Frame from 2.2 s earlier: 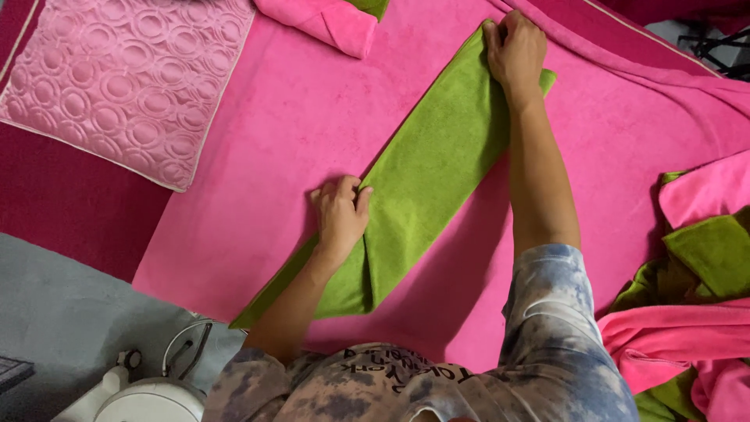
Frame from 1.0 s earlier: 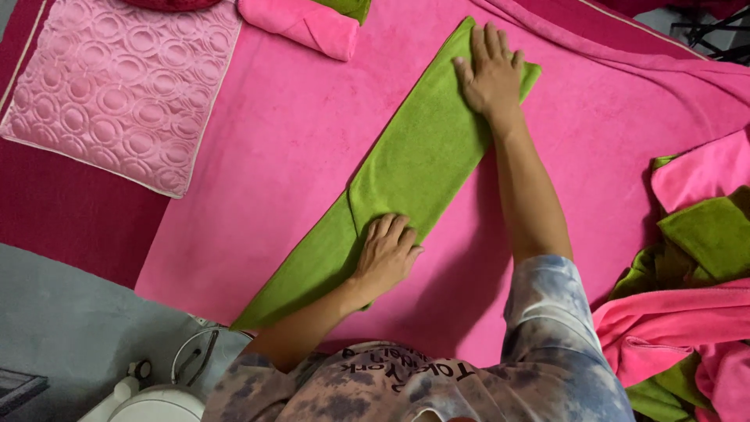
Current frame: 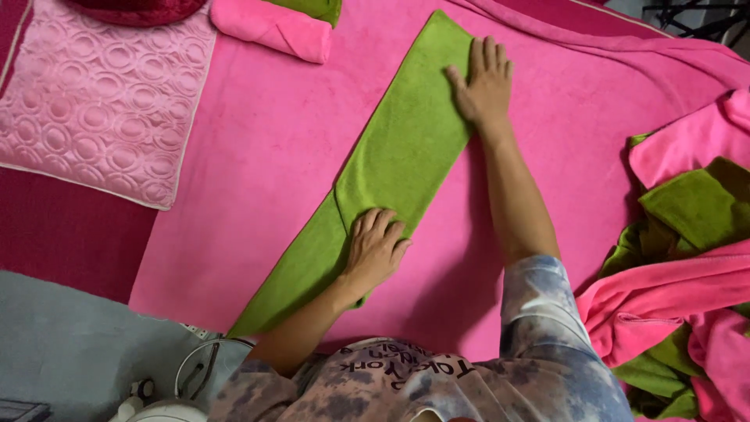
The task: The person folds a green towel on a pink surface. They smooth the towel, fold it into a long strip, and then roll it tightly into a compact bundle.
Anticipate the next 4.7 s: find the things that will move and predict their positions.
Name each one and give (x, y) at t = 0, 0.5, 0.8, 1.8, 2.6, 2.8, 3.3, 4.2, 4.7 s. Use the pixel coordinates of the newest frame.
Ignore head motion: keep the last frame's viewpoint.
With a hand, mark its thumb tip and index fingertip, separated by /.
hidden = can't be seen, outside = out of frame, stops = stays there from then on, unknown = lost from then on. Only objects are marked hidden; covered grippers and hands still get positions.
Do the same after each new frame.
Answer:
green towel: (384, 176) (379, 183) (381, 188) (378, 190) (376, 194) (377, 193) (375, 195) (377, 195) (379, 189)
left hand: (411, 242)/(401, 230) (396, 260)/(391, 247) (368, 260)/(345, 252) (383, 227)/(380, 218) (382, 223)/(381, 216) (379, 227)/(385, 220) (387, 234)/(382, 225) (386, 236)/(384, 226) (388, 244)/(391, 230)
right hand: (446, 64)/(477, 36) (378, 147)/(380, 100) (356, 209)/(341, 175) (359, 211)/(336, 192) (360, 210)/(336, 192) (360, 209)/(336, 193) (357, 212)/(336, 194) stops

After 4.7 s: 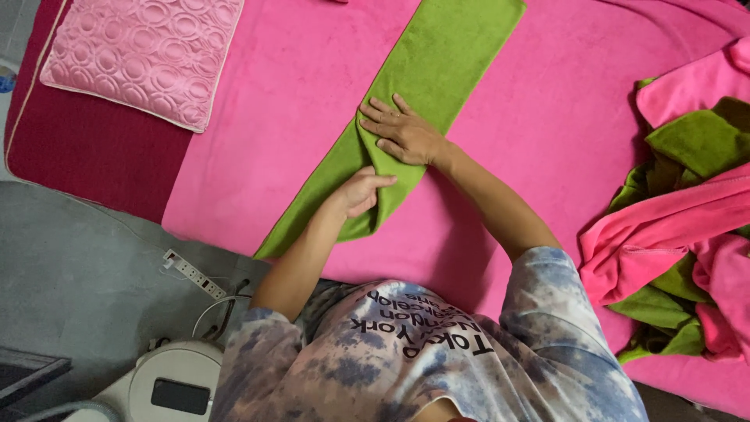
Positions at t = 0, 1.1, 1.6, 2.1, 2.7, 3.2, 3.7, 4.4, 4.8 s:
left hand: (404, 178)/(406, 170) (379, 213)/(380, 202) (374, 127)/(364, 123) (371, 125)/(361, 113) (390, 158)/(388, 127) (428, 166)/(376, 109) (432, 176)/(398, 117) (371, 224)/(398, 212) (365, 222)/(393, 209)
right hand: (375, 143)/(356, 124) (376, 196)/(360, 144) (372, 284)/(359, 267) (389, 243)/(383, 230) (386, 221)/(390, 216) (446, 93)/(460, 63) (514, 5)/(525, 7) (523, 2)/outside (517, 7)/outside

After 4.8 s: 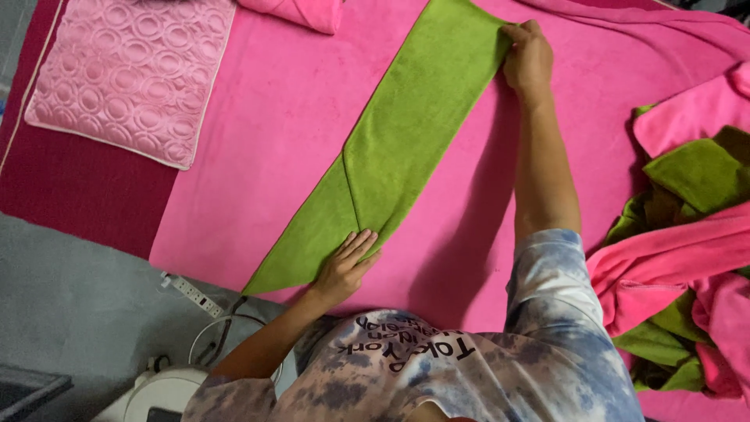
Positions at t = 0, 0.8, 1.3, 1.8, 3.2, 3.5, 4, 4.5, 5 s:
green towel: (391, 152) (488, 270) (441, 188) stops
left hand: (356, 261)/(383, 249) (305, 298)/(321, 295) (333, 160)/(346, 147) (292, 205)/(279, 205) (417, 231)/(417, 234) (417, 237)/(415, 238) (464, 233)/(459, 167) (457, 201)/(436, 153) (342, 192)/(298, 164)
right hand: (509, 41)/(498, 26) (640, 259)/(640, 255) (612, 154)/(615, 153) (594, 196)/(595, 203) (603, 217)/(604, 230) (598, 221)/(603, 231) (531, 172)/(568, 151) stops

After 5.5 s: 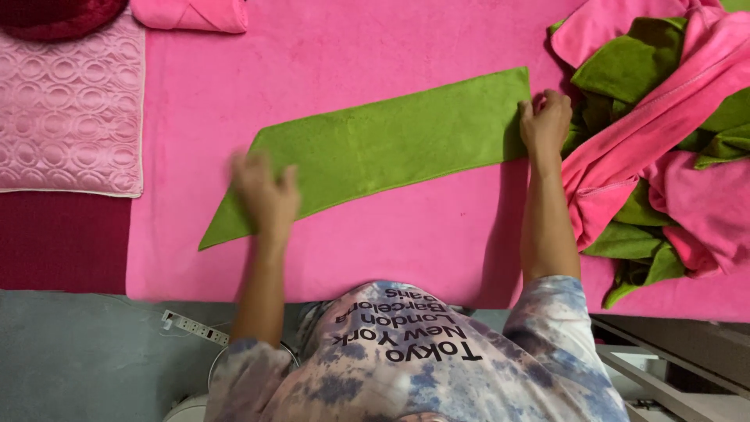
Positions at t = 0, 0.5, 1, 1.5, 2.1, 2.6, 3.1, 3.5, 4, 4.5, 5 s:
green towel: (375, 144) (373, 149) (339, 154) (335, 155) (333, 154) (332, 154) (333, 155) (336, 157) stops
left hand: (294, 167)/(264, 152) (462, 174)/(459, 101) (413, 118)/(414, 113) (399, 149)/(393, 127) (396, 154)/(388, 124) (420, 166)/(403, 108) (380, 165)/(358, 119) (280, 194)/(238, 166) (229, 189)/(203, 177) (267, 139)/(262, 137) (262, 138)/(264, 134)
right hand: (520, 102)/(541, 94) (512, 100)/(519, 97) (430, 114)/(433, 98) (434, 121)/(427, 116) (407, 158)/(421, 91) (403, 128)/(421, 88) (411, 126)/(436, 82) (414, 127)/(436, 84) (447, 115)/(459, 114) (442, 118)/(451, 112) (445, 153)/(439, 109)

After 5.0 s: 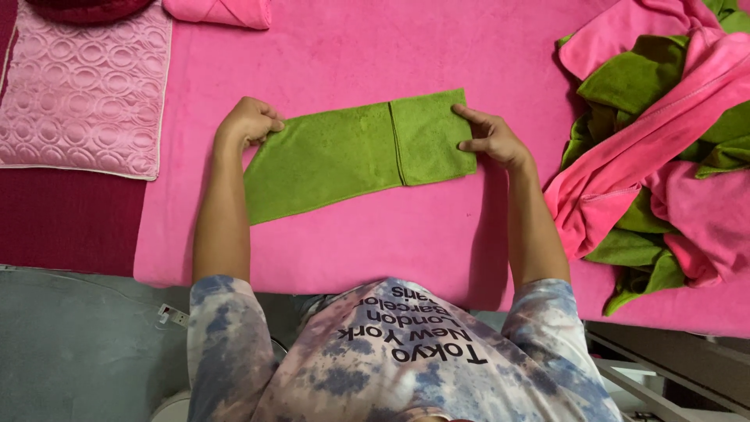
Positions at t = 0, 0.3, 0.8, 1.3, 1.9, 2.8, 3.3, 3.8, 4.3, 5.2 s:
green towel: (352, 152) (356, 148) (403, 155) (404, 159) (404, 156) (397, 149) (396, 152) (394, 150) stops
left hand: (280, 127)/(281, 123) (288, 121)/(286, 122) (382, 71)/(393, 75) (420, 112)/(417, 89) (363, 98)/(331, 58) (454, 272)/(454, 263) (457, 266)/(455, 259) (445, 271)/(438, 271) (438, 274)/(439, 272) (440, 270)/(436, 263)
right hand: (458, 148)/(455, 105) (460, 154)/(462, 105) (462, 249)/(502, 220) (505, 232)/(524, 220) (503, 226)/(518, 214) (491, 239)/(482, 214) (479, 249)/(472, 241) (499, 232)/(494, 226) (499, 233)/(491, 228) (492, 233)/(486, 229)

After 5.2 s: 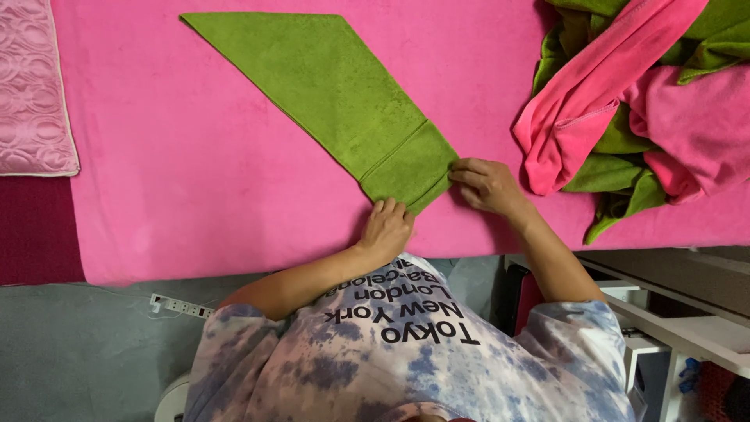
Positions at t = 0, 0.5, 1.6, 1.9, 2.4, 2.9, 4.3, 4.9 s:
green towel: (335, 101) (333, 100) (334, 100) (335, 101) (334, 97) (330, 95) (320, 88) (317, 84)
left hand: (410, 227)/(405, 221) (394, 217)/(389, 212) (388, 210)/(386, 201) (385, 205)/(384, 202) (389, 207)/(382, 202) (378, 201)/(373, 185) (366, 187)/(357, 169) (369, 183)/(361, 167)
right hand: (457, 182)/(451, 178) (441, 165)/(440, 165) (407, 190)/(404, 178) (400, 183)/(402, 170) (388, 166)/(404, 165) (380, 176)/(397, 167) (365, 149)/(383, 146) (355, 131)/(372, 131)

